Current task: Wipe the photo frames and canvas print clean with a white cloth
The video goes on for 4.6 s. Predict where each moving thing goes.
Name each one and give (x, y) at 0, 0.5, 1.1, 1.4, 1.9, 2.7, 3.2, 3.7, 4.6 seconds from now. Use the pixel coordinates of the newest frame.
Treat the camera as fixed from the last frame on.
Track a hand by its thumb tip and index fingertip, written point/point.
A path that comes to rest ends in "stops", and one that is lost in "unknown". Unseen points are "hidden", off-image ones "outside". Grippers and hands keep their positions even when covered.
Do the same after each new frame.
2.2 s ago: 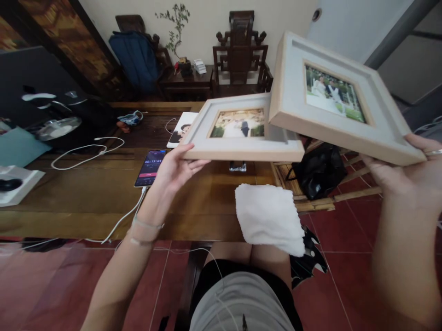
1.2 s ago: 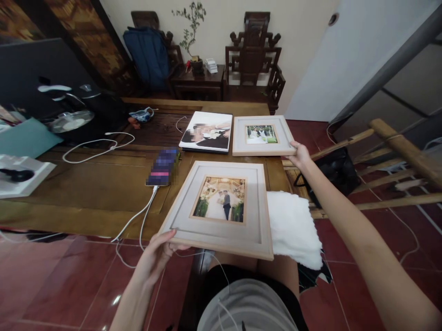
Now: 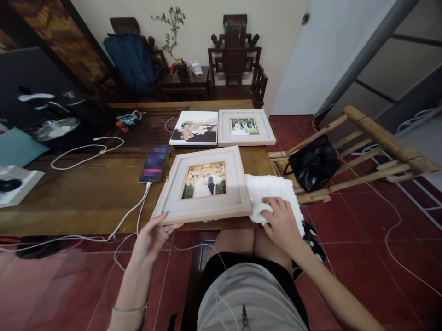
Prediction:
wooden frame with golden-toned wedding photo: (204, 181) (222, 187) (236, 183) (234, 180) stops
white cloth: (272, 201) (340, 206) (322, 170) (276, 178) (270, 159) (265, 178) (261, 167) (263, 172) (263, 178)
left hand: (170, 216)/(169, 211) (188, 213)/(188, 211) (209, 206)/(206, 207) (208, 202)/(199, 209) (210, 183)/(220, 173) (205, 184)/(218, 172) (213, 182)/(217, 168) (210, 180)/(217, 170) (205, 184)/(216, 172)
right hand: (268, 217)/(261, 215) (360, 183)/(356, 176) (313, 176)/(320, 162) (278, 190)/(270, 192) (277, 174)/(263, 174) (275, 198)/(251, 191) (263, 185)/(244, 180) (265, 190)/(245, 181) (266, 198)/(246, 191)

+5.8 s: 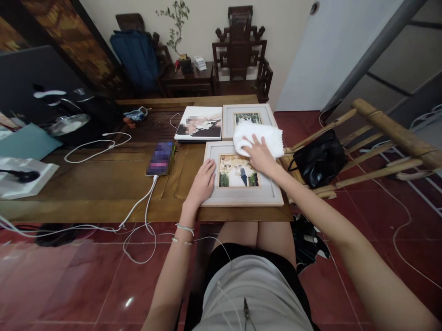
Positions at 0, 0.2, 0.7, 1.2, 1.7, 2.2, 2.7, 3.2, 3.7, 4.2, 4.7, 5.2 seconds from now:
white cloth: (258, 140) (259, 145) (254, 193) (258, 143) (249, 198) (235, 152) (277, 181) (244, 182) (291, 172) (228, 140) (278, 144) (277, 186)
left hand: (215, 173)/(219, 163) (213, 173)/(218, 163) (213, 173)/(218, 163) (214, 173)/(219, 163) (213, 173)/(219, 163) (215, 171)/(214, 155) (217, 174)/(219, 165) stops
right hand: (255, 158)/(240, 149) (255, 162)/(241, 156) (263, 212)/(237, 209) (255, 159)/(241, 156) (250, 219)/(231, 218) (221, 169)/(216, 165) (268, 201)/(257, 201) (236, 203)/(230, 202) (281, 187)/(273, 188) (224, 153)/(219, 155) (274, 156)/(263, 156) (287, 202)/(263, 202)

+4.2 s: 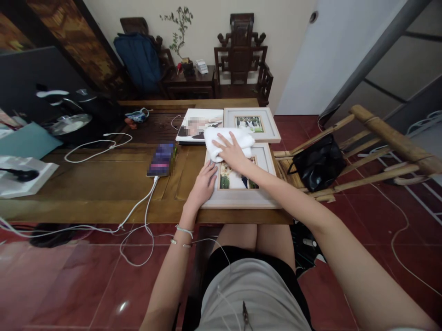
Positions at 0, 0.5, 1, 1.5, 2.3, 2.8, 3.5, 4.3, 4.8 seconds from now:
white cloth: (228, 143) (277, 147) (276, 188) (255, 145) (260, 156) (265, 174) (257, 142) (257, 170) (257, 164)
right hand: (224, 155)/(219, 157) (273, 158)/(263, 159) (287, 205)/(262, 204) (256, 160)/(244, 158) (259, 175)/(245, 168) (262, 192)/(249, 189) (251, 159)/(240, 151) (255, 189)/(239, 183) (257, 181)/(243, 179)

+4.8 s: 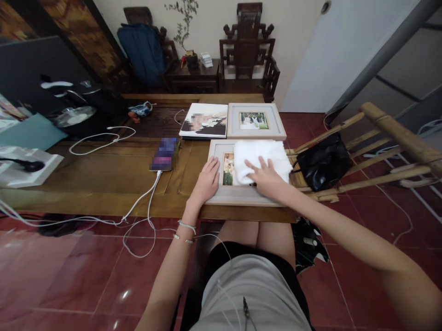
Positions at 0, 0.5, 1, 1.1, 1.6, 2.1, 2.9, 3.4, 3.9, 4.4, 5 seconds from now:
white cloth: (261, 162) (257, 177) (257, 153) (258, 167) (241, 174) (238, 152) (241, 180) (302, 183) (264, 134) (255, 140) (298, 190)
left hand: (219, 172)/(223, 161) (220, 172)/(222, 162) (220, 172)/(224, 161) (220, 172)/(224, 161) (217, 168)/(218, 155) (215, 167)/(216, 153) (215, 169)/(221, 162) stops
right hand: (261, 179)/(247, 177) (260, 197)/(243, 193) (254, 171)/(241, 167) (257, 185)/(242, 182) (238, 192)/(227, 190) (227, 170)/(221, 168) (229, 197)/(224, 198) (282, 198)/(274, 200) (254, 146)/(248, 146) (247, 150)/(245, 152) (294, 205)/(278, 207)

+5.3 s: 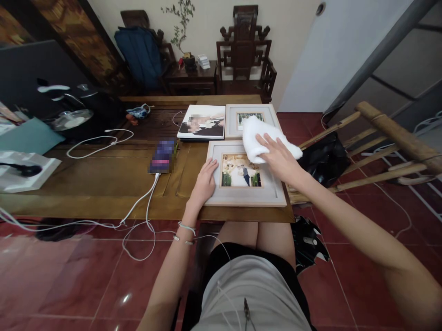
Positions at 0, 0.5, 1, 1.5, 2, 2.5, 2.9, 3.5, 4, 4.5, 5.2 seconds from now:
white cloth: (268, 141) (269, 180) (259, 148) (261, 195) (249, 147) (249, 181) (236, 176) (236, 184) (272, 187) (287, 191) (245, 132)
left hand: (212, 174)/(221, 164) (212, 174)/(221, 164) (216, 173)/(222, 163) (214, 174)/(222, 164) (215, 174)/(222, 163) (216, 172)/(222, 164) (207, 168)/(212, 155) (210, 168)/(217, 158) (218, 173)/(222, 163) (213, 176)/(222, 164) (211, 176)/(224, 166)
right hand: (272, 160)/(256, 157) (260, 198)/(250, 196) (259, 165)/(244, 162) (265, 212)/(255, 219) (245, 163)/(234, 160) (248, 200)/(233, 200) (228, 193)/(221, 194) (225, 206)/(218, 205) (265, 208)/(253, 207) (277, 213)/(268, 214) (240, 149)/(234, 149)

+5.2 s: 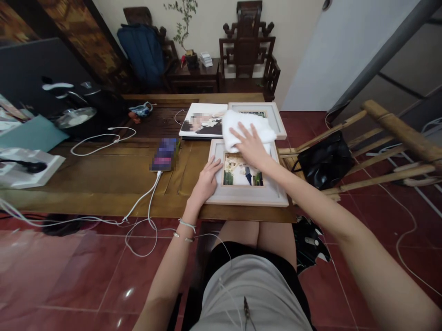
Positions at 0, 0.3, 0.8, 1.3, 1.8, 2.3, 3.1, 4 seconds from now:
white cloth: (247, 131) (245, 138) (291, 167) (282, 150) (290, 194) (266, 136) (262, 159) (256, 188)
right hand: (242, 149)/(236, 148) (239, 151)/(234, 152) (288, 187)/(274, 185) (280, 166)/(265, 161) (293, 217)/(269, 212) (265, 158)/(252, 154) (261, 179)/(243, 173) (263, 206)/(240, 205)

